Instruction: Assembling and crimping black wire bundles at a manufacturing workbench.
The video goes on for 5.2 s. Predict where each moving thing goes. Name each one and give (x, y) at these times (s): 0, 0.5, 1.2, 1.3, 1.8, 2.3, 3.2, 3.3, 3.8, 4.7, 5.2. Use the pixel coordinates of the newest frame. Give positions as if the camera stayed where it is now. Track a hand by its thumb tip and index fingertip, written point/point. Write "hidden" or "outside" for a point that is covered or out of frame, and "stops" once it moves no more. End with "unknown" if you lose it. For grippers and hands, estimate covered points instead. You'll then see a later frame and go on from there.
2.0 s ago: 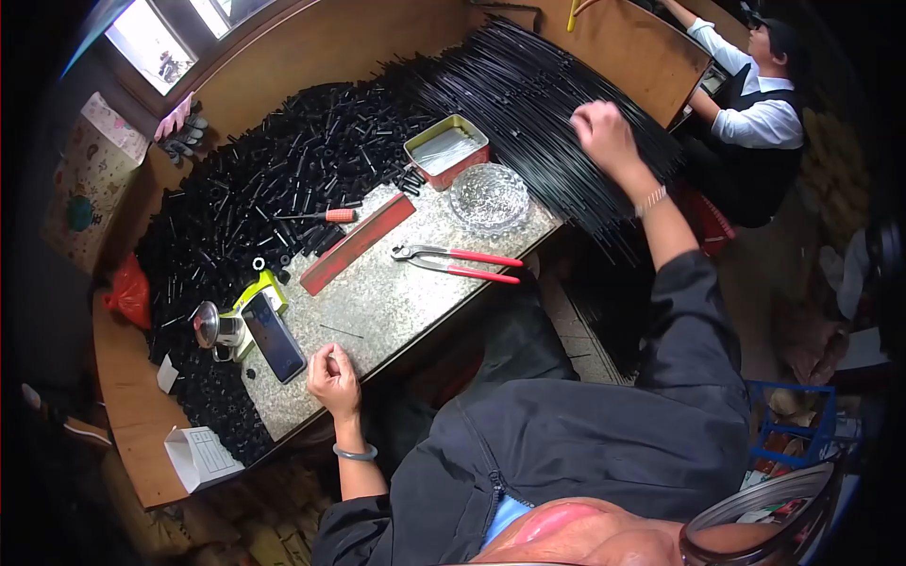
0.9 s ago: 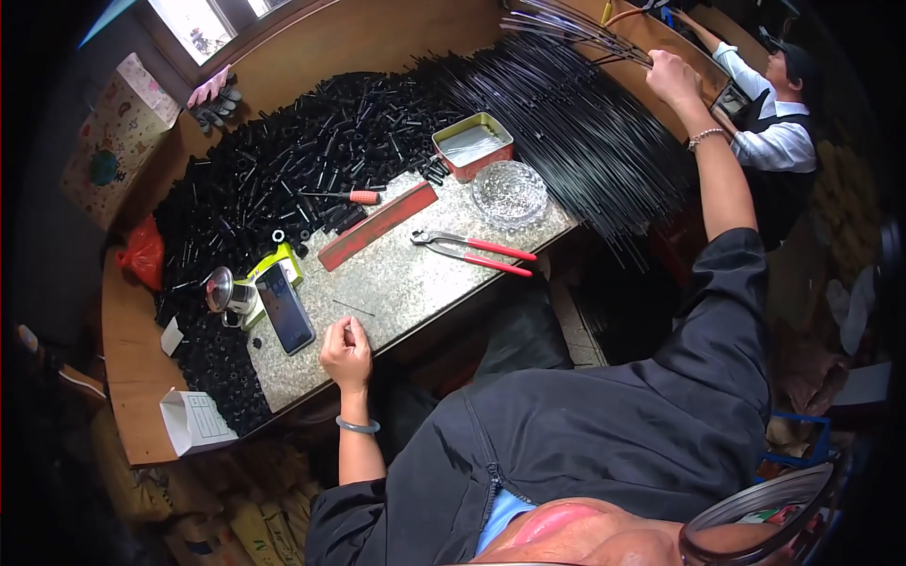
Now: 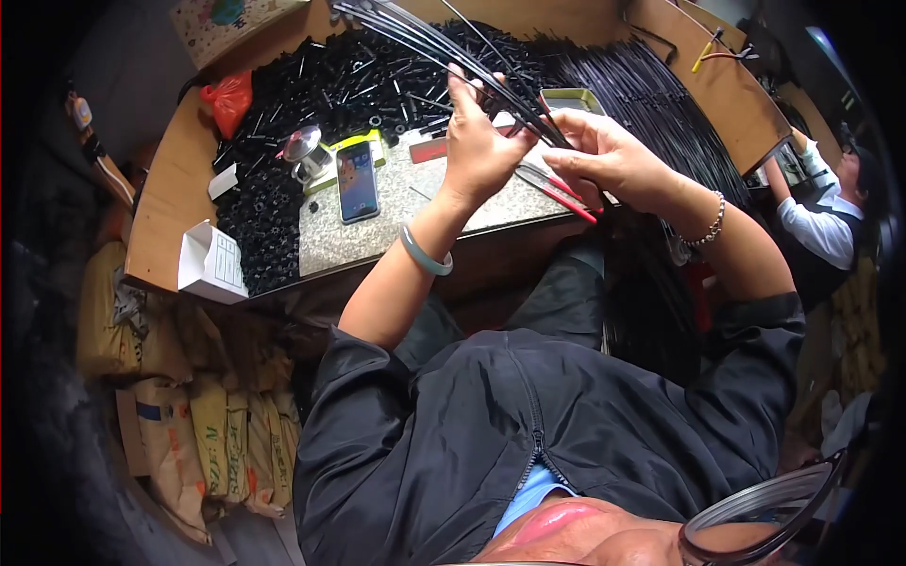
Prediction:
bundle of black umbrella ribs: (545, 130) (492, 122) (417, 102) (424, 102) (460, 106) (461, 138) (484, 158) (485, 159) (492, 151) (520, 134) (476, 126)
single black umbrella rib: hidden hidden hidden hidden hidden hidden hidden (681, 196) (713, 255) (617, 184) (517, 133)
left hand: (539, 129)/(470, 69) (481, 98)/(471, 78) (423, 83)/(429, 69) (430, 81)/(439, 69) (482, 98)/(482, 66) (479, 116)/(486, 103) (467, 105)/(485, 88) (474, 109)/(492, 93) (492, 110)/(505, 94) (537, 111)/(543, 90) (500, 119)/(494, 85)
right hand: (544, 156)/(531, 139) (592, 202)/(579, 200) (734, 185)/(720, 184) (722, 178)/(707, 172) (634, 189)/(621, 177) (593, 278)/(562, 274) (706, 260)/(713, 264) (705, 255)/(706, 257) (749, 332)/(746, 340) (778, 327)/(769, 314) (711, 283)/(695, 272)

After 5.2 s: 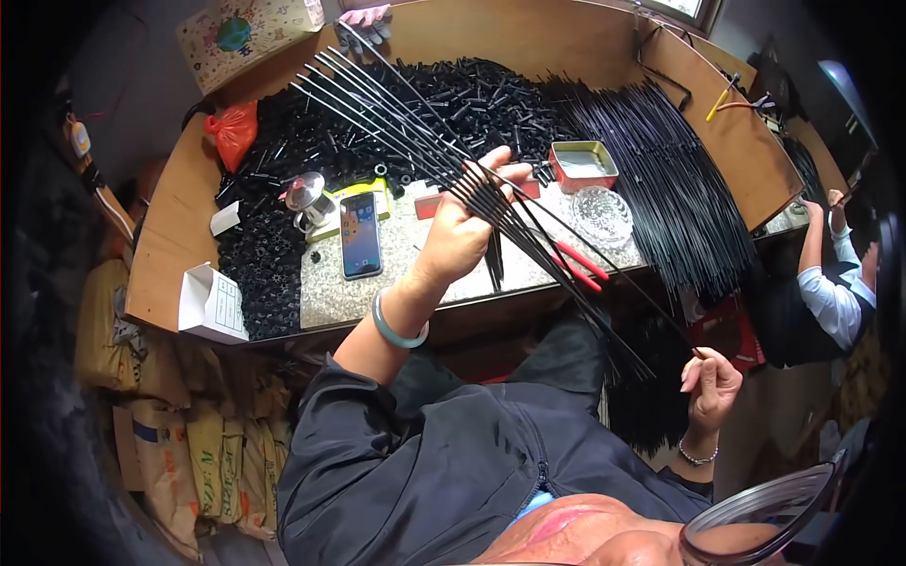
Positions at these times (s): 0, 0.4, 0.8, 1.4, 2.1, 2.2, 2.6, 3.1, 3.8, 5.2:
bundle of black umbrella ribs: (484, 198) (502, 211) (507, 206) (458, 238) (483, 263) (481, 261) (484, 263) (486, 265) (485, 267) (471, 270)
single black umbrella rib: hidden hidden hidden hidden hidden hidden hidden hidden (500, 246) (769, 412)
left hand: (510, 194)/(505, 151) (522, 208)/(532, 200) (522, 202)/(532, 189) (433, 193)/(439, 159) (502, 314)/(538, 289) (500, 311)/(533, 290) (505, 308)/(536, 293) (504, 308)/(537, 292) (504, 303)/(532, 282) (491, 305)/(506, 256)
right hand: (709, 361)/(694, 348) (667, 351)/(627, 293) (590, 314)/(564, 326) (522, 317)/(518, 315) (540, 350)/(541, 344) (554, 301)/(553, 296) (574, 165)/(578, 162) (572, 161)/(577, 158) (491, 208)/(497, 221) (843, 399)/(838, 406)

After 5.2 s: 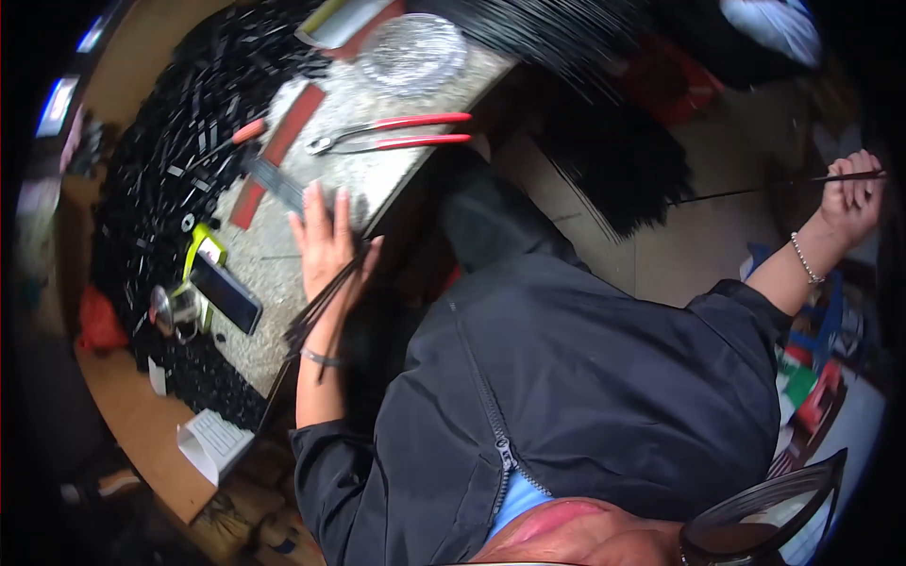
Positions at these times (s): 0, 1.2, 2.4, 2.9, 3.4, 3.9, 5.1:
bundle of black umbrella ribs: (323, 233) hidden (319, 216) (328, 205) (323, 213) (337, 204) (342, 218)
single black umbrella rib: hidden hidden outside outside (352, 204) hidden hidden

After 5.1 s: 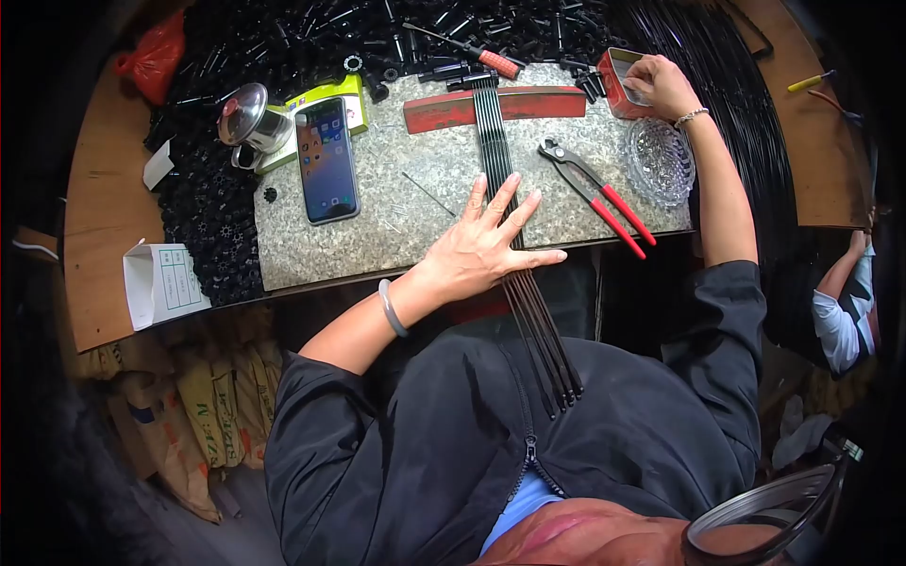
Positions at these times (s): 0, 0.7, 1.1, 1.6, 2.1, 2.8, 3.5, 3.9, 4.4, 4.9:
short thin metal wire: hidden hidden (496, 86) (486, 88) (483, 88) (473, 88) hidden hidden hidden hidden
left hand: (525, 263)/(565, 253) (523, 258)/(565, 249) (525, 259)/(565, 248) (520, 255)/(567, 248) (517, 253)/(568, 244) (516, 252)/(568, 241) (515, 254)/(570, 237) stops
right hand: (631, 77)/(634, 73) (509, 88)/(512, 81) (501, 87)/(506, 83) (501, 87)/(502, 82) (501, 86)/(504, 85) (488, 72)/(484, 56) (630, 86)/(635, 83) (631, 59)/(632, 55) (504, 77)/(510, 74) (497, 76)/(505, 78)

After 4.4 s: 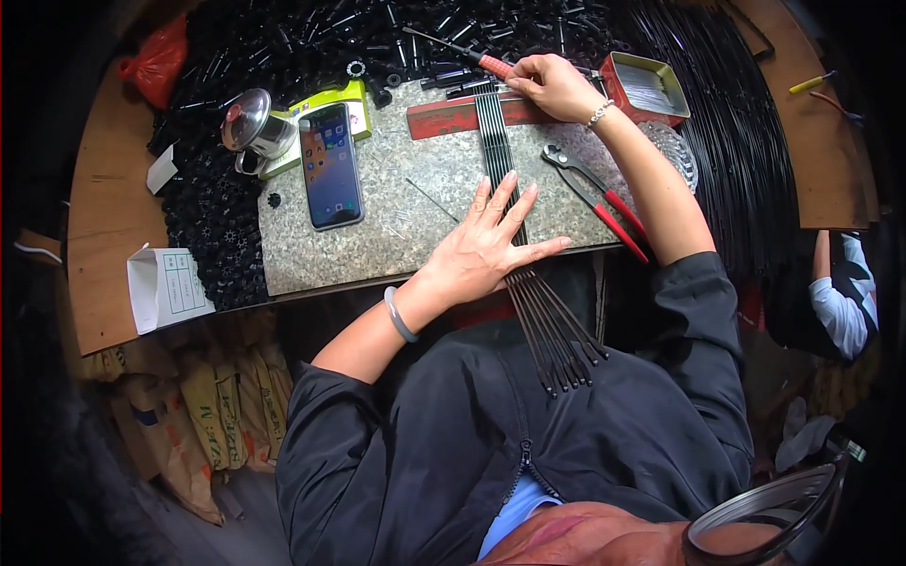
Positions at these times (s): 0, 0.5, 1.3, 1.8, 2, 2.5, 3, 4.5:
bundle of black umbrella ribs: (505, 212) (505, 212) (507, 207) (500, 194) (494, 194) (494, 196) (527, 238) (536, 265)
short thin metal wire: (507, 89) (495, 92) (483, 97) hidden hidden hidden hidden hidden
left hand: (522, 256)/(572, 241) (522, 255)/(571, 238) (522, 270)/(570, 241) (519, 268)/(562, 234) (511, 266)/(544, 227) (510, 271)/(542, 227) (545, 307)/(567, 236) (580, 308)/(593, 289)
right hand: (508, 82)/(514, 79) (501, 81)/(509, 83) (496, 88)/(487, 79) (633, 90)/(632, 87) (618, 82)/(615, 78) (639, 66)/(640, 65) (658, 303)/(664, 305) (657, 315)/(668, 322)

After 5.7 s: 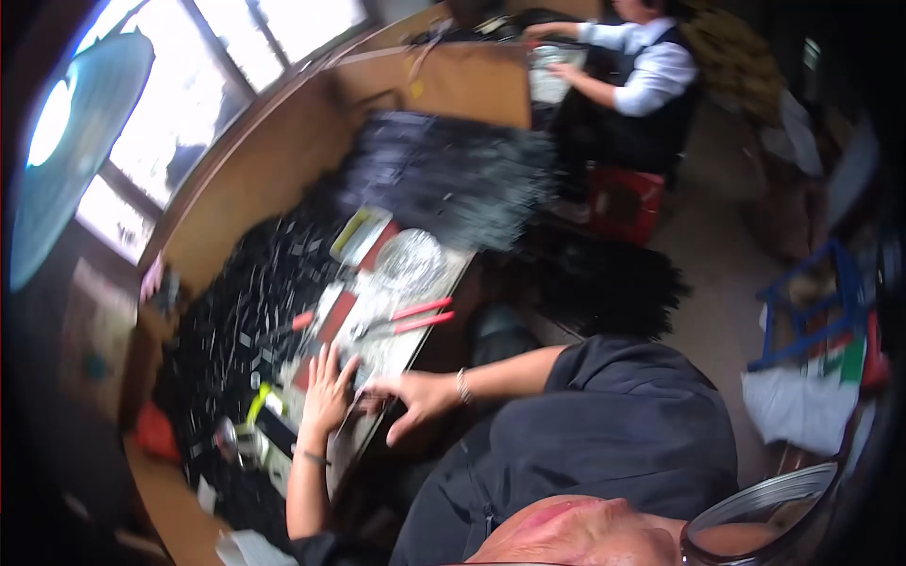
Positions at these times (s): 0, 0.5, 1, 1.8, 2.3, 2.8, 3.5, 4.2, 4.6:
bundle of black umbrella ribs: (347, 393) (498, 302) (374, 426) (414, 420) (448, 420) (436, 416) (448, 420) stops
short thin metal wire: hidden hidden hidden (396, 388) (397, 378) (397, 368) (407, 373) stops
left hand: (366, 399)/(353, 358) (436, 383)/(397, 349) (354, 419)/(356, 423) (327, 409)/(323, 344) (363, 448)/(367, 388) (342, 391)/(345, 365) (268, 362)/(269, 358) (288, 357)/(277, 360) (298, 371)/(302, 362)
right hand: (394, 442)/(359, 401) (505, 277)/(489, 300) (444, 450)/(403, 412) (432, 436)/(424, 439) (410, 394)/(416, 419) (400, 396)/(407, 418) (412, 399)/(421, 421) stops

